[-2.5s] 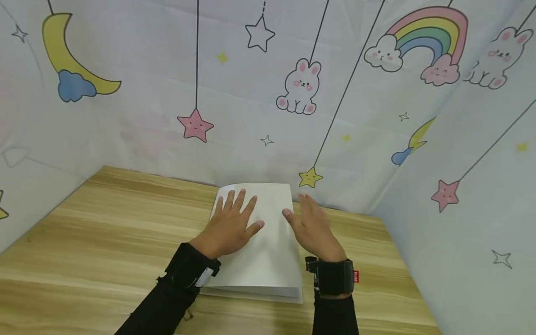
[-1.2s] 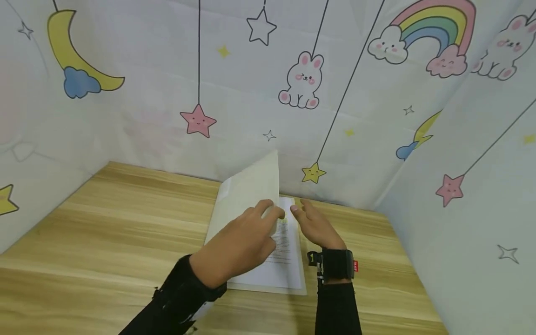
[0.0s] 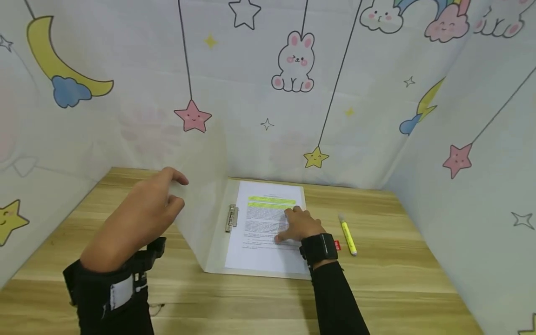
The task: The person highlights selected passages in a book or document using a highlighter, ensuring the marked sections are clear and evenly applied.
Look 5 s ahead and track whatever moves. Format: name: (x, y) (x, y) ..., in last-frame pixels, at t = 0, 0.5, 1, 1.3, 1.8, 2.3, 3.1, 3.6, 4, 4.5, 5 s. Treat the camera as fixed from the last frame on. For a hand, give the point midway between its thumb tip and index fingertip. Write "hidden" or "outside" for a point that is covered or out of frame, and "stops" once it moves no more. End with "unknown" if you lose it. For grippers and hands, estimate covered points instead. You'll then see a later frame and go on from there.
white clip folder: (222, 219) (208, 217) (207, 222) (210, 222) (206, 218) stops
yellow highlighter: (348, 237) (348, 237) (348, 237) (348, 237) (348, 237) (348, 237) hidden hidden (331, 205) (276, 204) (275, 202)
clear highlighter cap: (342, 218) (342, 218) (342, 218) (342, 218) (342, 218) (342, 218) (341, 218) (341, 218) (322, 190) (257, 199) (257, 199)
left hand: (178, 190) (135, 197) (157, 221) (199, 214) (231, 221) (232, 222) (231, 220) (234, 209) (242, 196) (258, 199) (258, 199)
right hand: (275, 225) (275, 227) (275, 226) (275, 226) (275, 227) (276, 226) (331, 208) (339, 224) (319, 201) (266, 203) (258, 206)

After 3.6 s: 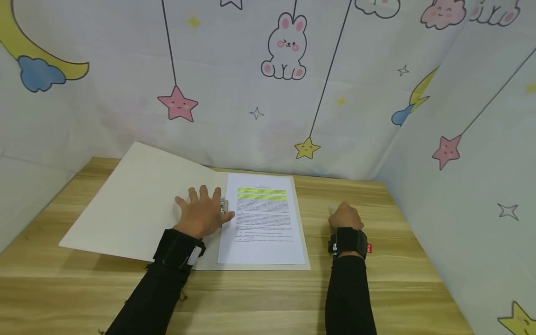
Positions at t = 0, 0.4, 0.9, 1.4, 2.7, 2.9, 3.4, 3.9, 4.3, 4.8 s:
yellow highlighter: hidden (322, 198) (265, 198) (264, 196) (318, 183) (317, 181) (320, 177) (314, 184) (314, 184) (304, 178)
clear highlighter cap: (332, 210) (313, 183) (246, 193) (246, 193) (185, 162) (229, 179) hidden hidden hidden (260, 278)
left hand: (223, 202) (230, 189) (247, 192) (247, 193) (185, 161) (227, 182) (272, 255) (264, 270) (268, 263) (230, 213)
right hand: (329, 216) (310, 194) (255, 197) (247, 200) (298, 179) (301, 177) (307, 171) (304, 173) (306, 170) (288, 174)

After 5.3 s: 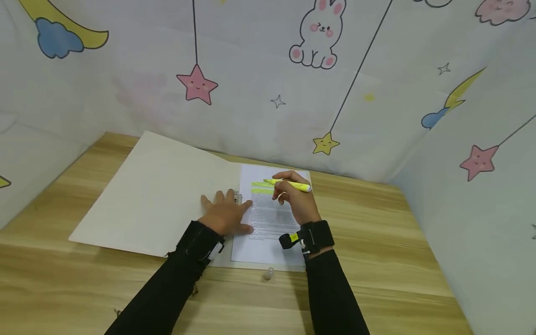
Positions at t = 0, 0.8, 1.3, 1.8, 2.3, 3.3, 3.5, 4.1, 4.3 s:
yellow highlighter: (289, 184) (273, 187) (272, 188) (271, 188) (270, 189) (274, 188) stops
right hand: (271, 179) (257, 190) (256, 190) (255, 191) (255, 191) (258, 191) stops

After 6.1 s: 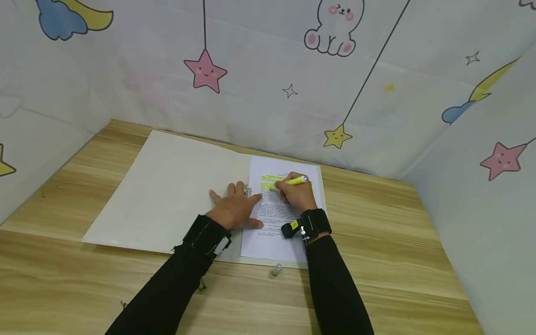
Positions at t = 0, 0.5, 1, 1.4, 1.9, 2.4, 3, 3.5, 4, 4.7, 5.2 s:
yellow highlighter: (291, 182) (293, 182) (293, 182) (294, 182) (295, 182) (296, 182) (298, 182) (300, 183) (301, 182) (304, 183) (306, 183)
right hand: (274, 186) (275, 186) (276, 186) (277, 186) (278, 187) (279, 187) (281, 187) (283, 187) (284, 187) stops

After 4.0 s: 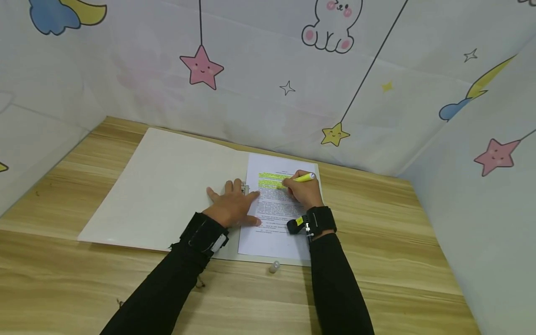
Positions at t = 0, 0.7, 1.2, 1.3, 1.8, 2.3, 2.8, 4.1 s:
yellow highlighter: (299, 180) (302, 180) (303, 180) (304, 180) (305, 181) (306, 182) (309, 182) (313, 182)
right hand: (282, 184) (284, 185) (286, 185) (286, 185) (287, 185) (289, 185) (291, 186) (296, 186)

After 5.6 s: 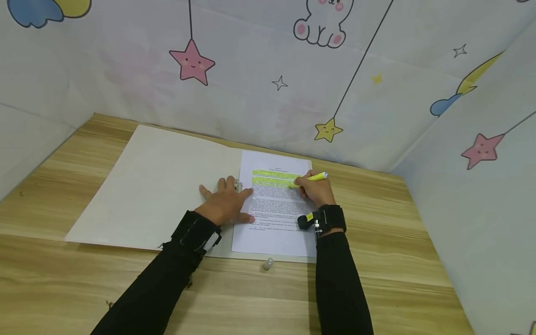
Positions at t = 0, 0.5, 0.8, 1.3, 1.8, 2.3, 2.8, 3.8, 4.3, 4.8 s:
yellow highlighter: (311, 180) (313, 180) (314, 179) (316, 181) (319, 181) (319, 181) (321, 181) (325, 181) (326, 181) (336, 176)
right hand: (294, 183) (296, 183) (297, 183) (299, 184) (301, 185) (302, 184) (304, 185) (307, 184) (308, 184) (314, 173)

